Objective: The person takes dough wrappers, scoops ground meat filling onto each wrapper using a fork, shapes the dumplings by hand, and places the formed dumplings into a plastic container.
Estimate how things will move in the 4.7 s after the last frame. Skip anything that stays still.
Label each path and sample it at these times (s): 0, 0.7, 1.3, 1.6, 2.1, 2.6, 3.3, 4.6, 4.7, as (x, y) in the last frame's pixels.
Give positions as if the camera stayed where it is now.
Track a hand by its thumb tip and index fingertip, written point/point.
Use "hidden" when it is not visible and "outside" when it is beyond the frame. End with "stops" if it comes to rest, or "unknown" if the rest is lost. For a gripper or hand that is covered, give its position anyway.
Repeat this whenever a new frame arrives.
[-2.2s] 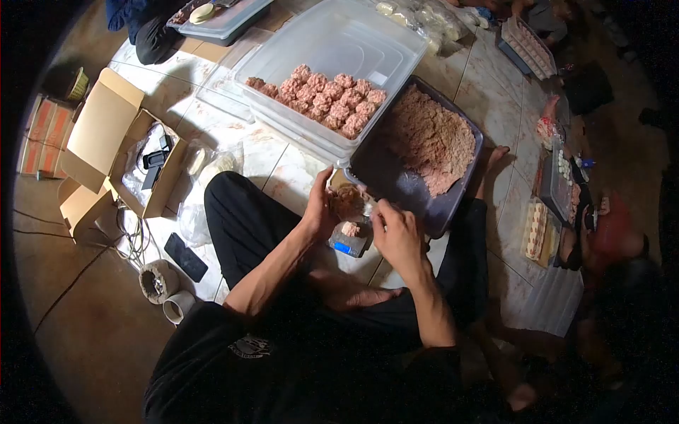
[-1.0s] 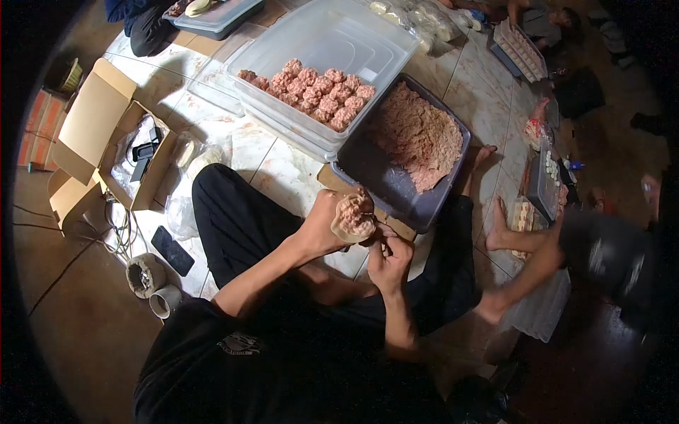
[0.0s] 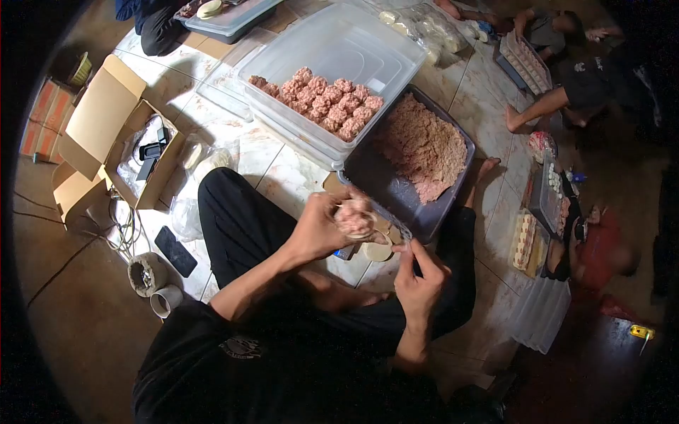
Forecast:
fork with blue handle: (401, 240) (391, 243) (387, 225) (423, 199) (433, 225) (422, 210) (390, 227) (407, 193) (407, 193)
meat dumpling: (354, 217) (345, 199) (359, 211) (355, 216) (348, 206) (360, 222) (350, 218) (395, 225) (352, 231)
left hand: (383, 235)/(364, 215) (378, 216)/(358, 203) (359, 219)/(353, 210) (372, 228)/(363, 217) (366, 224)/(364, 209) (369, 232)/(371, 212) (365, 237)/(361, 219) (365, 250)/(365, 210) (364, 238)/(363, 222)
right hand: (407, 246)/(405, 239) (404, 248)/(404, 251) (401, 233)/(403, 238) (418, 221)/(416, 211) (441, 244)/(438, 241) (433, 230)/(429, 237) (403, 240)/(407, 241) (386, 228)/(398, 215) (353, 222)/(364, 210)

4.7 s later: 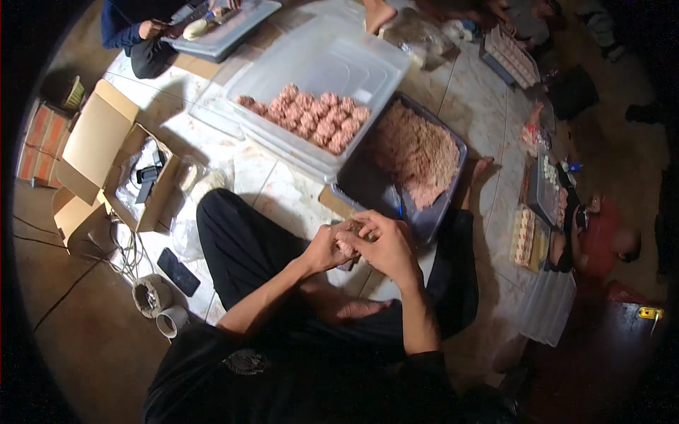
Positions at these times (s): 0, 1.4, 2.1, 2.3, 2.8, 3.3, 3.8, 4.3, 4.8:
fork with blue handle: (400, 201) (373, 241) (400, 219) (369, 243) (398, 196) (399, 202) stops
meat dumpling: (348, 243) (352, 228) (332, 219) (346, 230) (316, 231) (322, 227) (308, 83) (316, 90) (316, 90)
meat dumpling: hidden hidden (343, 242) (343, 242) (343, 242) hidden hidden hidden (307, 80)
left hand: (361, 249)/(359, 233) (357, 232)/(354, 220) (351, 228)/(338, 223) (340, 235)/(343, 220) (341, 234)/(325, 236) (332, 237)/(326, 226) (341, 234)/(328, 212) (294, 200)/(297, 207) (296, 201)/(301, 208)
right hand: (348, 234)/(358, 222) (388, 249)/(389, 242) (412, 229)/(411, 227) (386, 254)/(387, 249) (411, 202)/(411, 195) (357, 213)/(353, 202) (299, 85)/(314, 84) (325, 253)/(328, 234) (299, 77)/(301, 69)

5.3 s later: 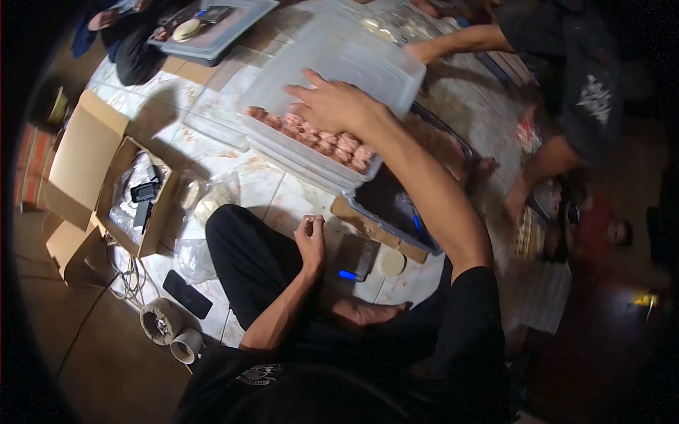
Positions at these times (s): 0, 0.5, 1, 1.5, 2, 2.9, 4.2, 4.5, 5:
fork with blue handle: (413, 215) (410, 200) (418, 208) (419, 201) (415, 229) (426, 230) (341, 232) (364, 242) (369, 240)
meat dumpling: (296, 108) (318, 92) stops
dough wrapper with meat filling: hidden hidden (389, 259) (383, 250) (348, 235) (364, 214) (322, 219) (336, 228) (338, 225)
left hand: (318, 216)/(322, 223) (388, 271)/(384, 265) (389, 276)/(385, 273) (377, 237)/(382, 238) (342, 225)/(352, 224) (385, 217)/(375, 214) (290, 194)/(328, 204) (305, 207)/(343, 213) (318, 206)/(344, 211)
right hand: (295, 103)/(305, 96) (414, 215)/(421, 206) (427, 224)/(426, 224) (426, 209)/(426, 211) (425, 234)/(424, 229) (438, 246)/(439, 235) (357, 245)/(354, 239) (376, 255)/(376, 249) (382, 180)/(384, 175)

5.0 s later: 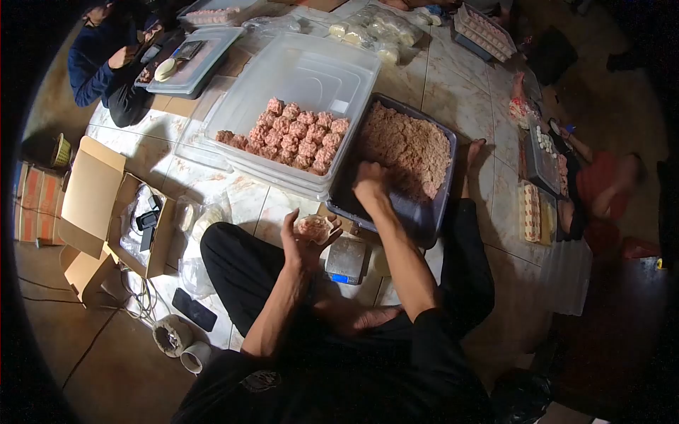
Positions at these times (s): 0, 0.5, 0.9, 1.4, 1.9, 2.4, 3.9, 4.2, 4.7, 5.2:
fork with blue handle: (339, 239) (343, 237) (365, 210) (377, 255) (380, 254) (397, 252) (367, 256) (418, 173) (386, 235) (423, 234)
dough wrapper with meat filling: (314, 229) (315, 234) (352, 247) (352, 249) (344, 235) (326, 244) (350, 241) (345, 236) (345, 229) (335, 233)
left hand: (292, 212)/(320, 215) (289, 209)/(325, 212) (325, 212)/(366, 225) (358, 248)/(356, 240) (372, 259)/(358, 228) (367, 249)/(343, 234) (363, 238)/(356, 232) (365, 236)/(353, 240) (366, 241)/(362, 226) (368, 250)/(357, 239)
right hand: (362, 180)/(364, 174) (356, 249)/(358, 246) (361, 235)/(365, 239) (373, 260)/(367, 251) (394, 265)/(391, 254) (401, 268)/(398, 261) (384, 268)/(388, 270) (427, 183)/(433, 167) (406, 251)/(408, 252) (428, 247)/(431, 243)

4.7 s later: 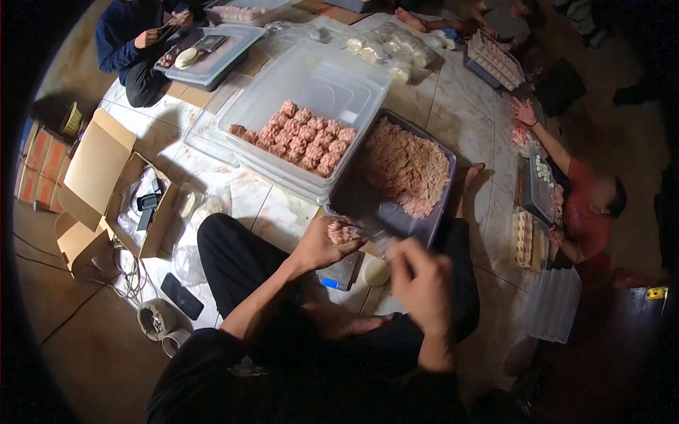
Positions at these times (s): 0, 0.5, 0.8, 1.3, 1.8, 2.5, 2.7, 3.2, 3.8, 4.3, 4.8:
fork with blue handle: (380, 240) (415, 240) (358, 260) (385, 234) (414, 206) (427, 220) (427, 220) (424, 209) (407, 195) (393, 219) (362, 243)
dough wrapper with meat filling: (342, 231) (332, 233) (342, 246) (336, 237) (309, 233) (336, 255) (337, 256) (338, 259) (338, 259) (338, 259) hidden
dough wrapper with meat filling: hidden hidden hidden hidden hidden hidden hidden hidden (318, 235) (348, 221) (342, 230)
left hand: (360, 244)/(357, 230) (361, 253)/(351, 241) (357, 254)/(353, 241) (356, 248)/(349, 244) (340, 237)/(319, 241) (291, 225)/(294, 231) (345, 257)/(342, 260) (378, 279)/(379, 270) (309, 217)/(325, 220) (341, 204)/(352, 204) (311, 201)/(354, 217)
right hand: (397, 255)/(399, 255) (418, 251)/(422, 248) (373, 269)/(379, 265) (403, 248)/(407, 248) (413, 210)/(420, 195) (328, 267)/(329, 262) (362, 265)/(367, 257) (425, 221)/(422, 220) (405, 202)/(407, 204) (402, 226)/(403, 222) (368, 255)/(371, 254)

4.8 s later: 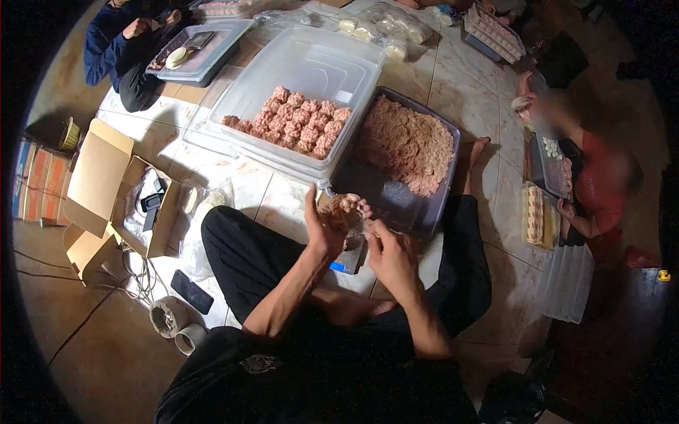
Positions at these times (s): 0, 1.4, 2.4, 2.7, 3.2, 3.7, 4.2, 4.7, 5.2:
fork with blue handle: (364, 225) (384, 255) (407, 241) (409, 244) (393, 249) (421, 221) (364, 232) (408, 231) (407, 207)
dough wrapper with meat filling: (343, 212) (363, 219) (345, 226) (347, 220) (345, 217) (342, 214) (350, 221) (342, 211) (341, 215)
left hand: (309, 185)/(355, 198) (371, 232)/(368, 206) (370, 242)/(359, 214) (372, 240)/(358, 218) (377, 239)/(358, 223) (361, 227)/(351, 215) (361, 238)/(359, 219) (360, 228)/(349, 215) (351, 236)/(346, 221)
right hand: (371, 236)/(375, 236) (387, 236)/(384, 238) (407, 251)/(402, 248) (403, 256)/(401, 253) (394, 255)/(394, 246) (426, 232)/(425, 237) (376, 236)/(382, 237) (415, 241)/(412, 242) (416, 215)/(420, 215)

